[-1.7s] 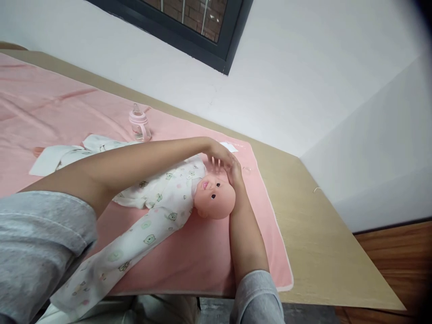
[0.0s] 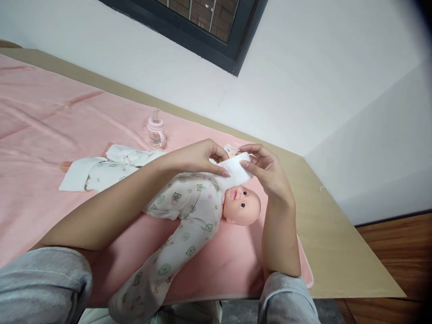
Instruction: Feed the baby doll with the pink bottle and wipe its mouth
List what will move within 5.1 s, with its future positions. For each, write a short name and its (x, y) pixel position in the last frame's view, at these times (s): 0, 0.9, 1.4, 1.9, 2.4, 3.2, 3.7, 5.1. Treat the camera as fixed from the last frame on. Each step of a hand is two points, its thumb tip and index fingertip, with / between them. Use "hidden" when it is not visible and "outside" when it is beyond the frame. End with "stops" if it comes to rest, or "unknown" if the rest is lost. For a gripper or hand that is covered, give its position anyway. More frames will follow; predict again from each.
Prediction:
white wipe: (234, 170) (233, 163) (230, 184) (230, 196) (228, 197) (227, 198) (228, 193) hidden
left hand: (232, 176)/(231, 174) (240, 163)/(240, 160) (237, 185)/(233, 184) (231, 196)/(232, 195) (230, 195)/(230, 197) (228, 194)/(230, 196) (226, 190)/(227, 195) unknown
right hand: (244, 162)/(241, 151) (233, 163)/(240, 139) (245, 159)/(248, 150) (237, 173)/(239, 167) (237, 173)/(240, 168) (239, 170)/(241, 168) stops

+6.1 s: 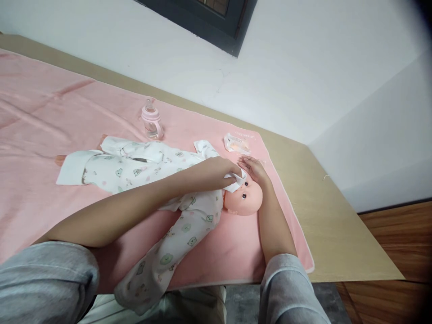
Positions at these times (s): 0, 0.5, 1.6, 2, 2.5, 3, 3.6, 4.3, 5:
white wipe: (236, 182) (235, 178) (229, 188) (229, 188) (229, 187) (229, 185) (230, 182) (231, 178) (232, 177)
left hand: (232, 180)/(238, 185) (231, 177)/(234, 183) (225, 185)/(220, 182) (227, 186)/(222, 184) (226, 184)/(221, 184) (225, 182)/(220, 182) (226, 180)/(221, 181) (229, 176)/(223, 178) (229, 176)/(227, 182)

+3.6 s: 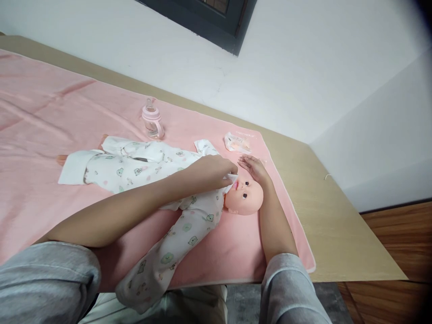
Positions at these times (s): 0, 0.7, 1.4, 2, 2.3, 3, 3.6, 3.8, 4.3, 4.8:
white wipe: (230, 182) (232, 177) (233, 177) (235, 179) (235, 180) (223, 144) (230, 154) (240, 157) (248, 140) (241, 142)
pink baby bottle: (153, 120) (153, 120) (153, 120) (153, 120) (153, 120) (153, 120) (153, 120) (153, 120) (153, 120) (145, 118)
right hand: (243, 157)/(243, 157) (243, 158)/(243, 157) (243, 158)/(244, 157) (243, 157)/(243, 157) (243, 157)/(244, 157) (260, 138)/(248, 148) (241, 151)/(240, 160) (246, 155)/(244, 158) (248, 140)/(251, 133) (250, 145)/(248, 141)

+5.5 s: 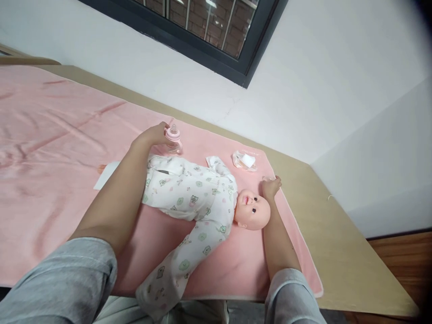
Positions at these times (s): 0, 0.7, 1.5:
pink baby bottle: (173, 138) (173, 138) (224, 136)
clear bottle cap: (266, 182) (266, 181) (278, 157)
left hand: (176, 146)/(170, 130) (174, 143)/(172, 131) (220, 144)/(223, 128)
right hand: (265, 181)/(276, 177) (263, 182)/(274, 177) (268, 161)/(277, 153)

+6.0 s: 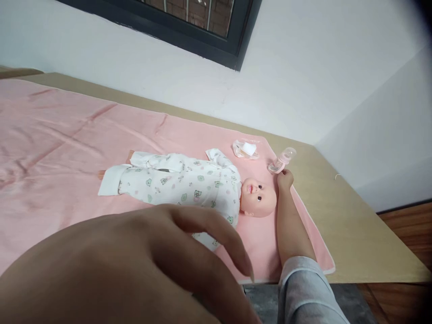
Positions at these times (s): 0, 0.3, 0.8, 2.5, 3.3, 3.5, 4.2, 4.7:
pink baby bottle: (280, 162) (280, 163) (281, 162) (281, 162) (283, 148) (270, 142) (241, 150) (212, 132)
clear bottle cap: (289, 154) (289, 154) (289, 154) (290, 155) (298, 140) (290, 129) (265, 140) (324, 130)
right hand: (277, 171)/(278, 170) (277, 171)/(278, 170) (277, 171)/(278, 170) (289, 165)/(298, 161) (281, 146)/(316, 133) (270, 140)/(313, 120) (245, 155)/(282, 114) (305, 135)/(334, 113)

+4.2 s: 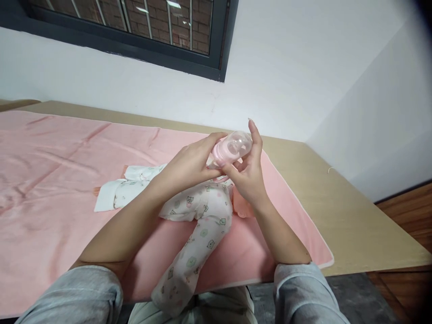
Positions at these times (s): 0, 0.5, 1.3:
pink baby bottle: (221, 155) (197, 141) (163, 143)
clear bottle cap: (239, 144) (294, 130) (265, 170)
left hand: (223, 168)/(230, 138) (198, 154)/(205, 134) (167, 148)/(162, 134)
right hand: (221, 160)/(252, 119) (277, 136)/(301, 114) (261, 169)/(273, 164)

